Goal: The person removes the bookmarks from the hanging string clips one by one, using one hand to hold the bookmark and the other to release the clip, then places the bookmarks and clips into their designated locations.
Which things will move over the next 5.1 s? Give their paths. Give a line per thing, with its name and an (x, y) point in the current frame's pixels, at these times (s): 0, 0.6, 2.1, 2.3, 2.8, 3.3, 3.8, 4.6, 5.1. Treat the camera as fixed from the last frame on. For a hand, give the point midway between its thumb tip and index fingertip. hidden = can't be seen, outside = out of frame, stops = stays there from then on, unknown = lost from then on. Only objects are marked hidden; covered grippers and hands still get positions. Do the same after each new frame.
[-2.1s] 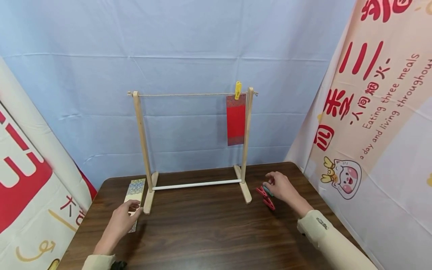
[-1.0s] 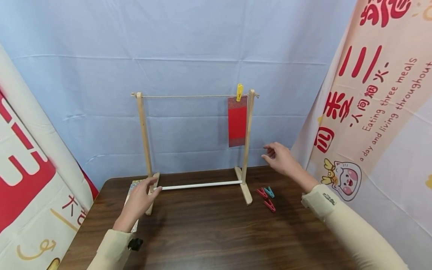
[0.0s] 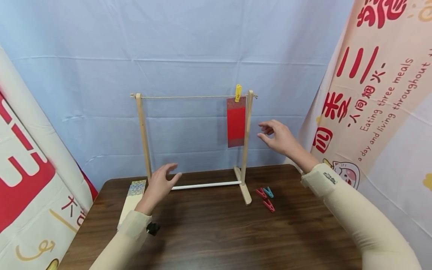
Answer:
left hand: (185, 169) (195, 163) (215, 151) (217, 151) (222, 150) (228, 148) (233, 146) (235, 144) (236, 146)
right hand: (263, 131) (262, 120) (258, 98) (257, 95) (254, 92) (249, 91) (247, 88) (243, 88) (242, 89)

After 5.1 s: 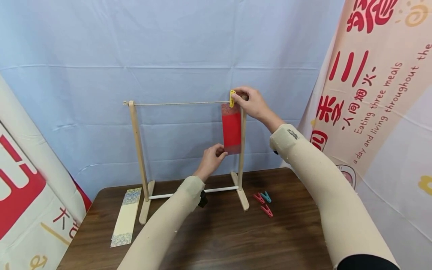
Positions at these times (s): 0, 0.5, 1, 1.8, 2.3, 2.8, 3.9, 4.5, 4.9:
red bookmark: (232, 129) (231, 129) (230, 130) (228, 132) (224, 134) (220, 137) (211, 143) (205, 146) (200, 149)
yellow clothespin: (232, 99) (232, 98) (232, 98) (233, 97) (233, 95) (235, 93) (244, 90) (246, 102) (245, 114)
left hand: (232, 152) (232, 150) (230, 151) (227, 152) (225, 155) (221, 157) (212, 163) (206, 167) (201, 170)
right hand: (236, 94) (237, 93) (237, 94) (239, 92) (240, 91) (242, 89) (252, 87) (254, 100) (253, 112)

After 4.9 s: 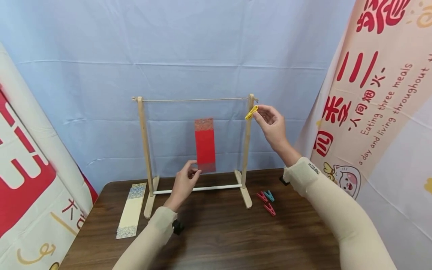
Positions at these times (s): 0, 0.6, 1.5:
red bookmark: (205, 146) (196, 153) (180, 163)
yellow clothespin: (252, 113) (251, 127) (253, 147)
left hand: (206, 167) (197, 174) (183, 185)
right hand: (260, 111) (260, 125) (261, 145)

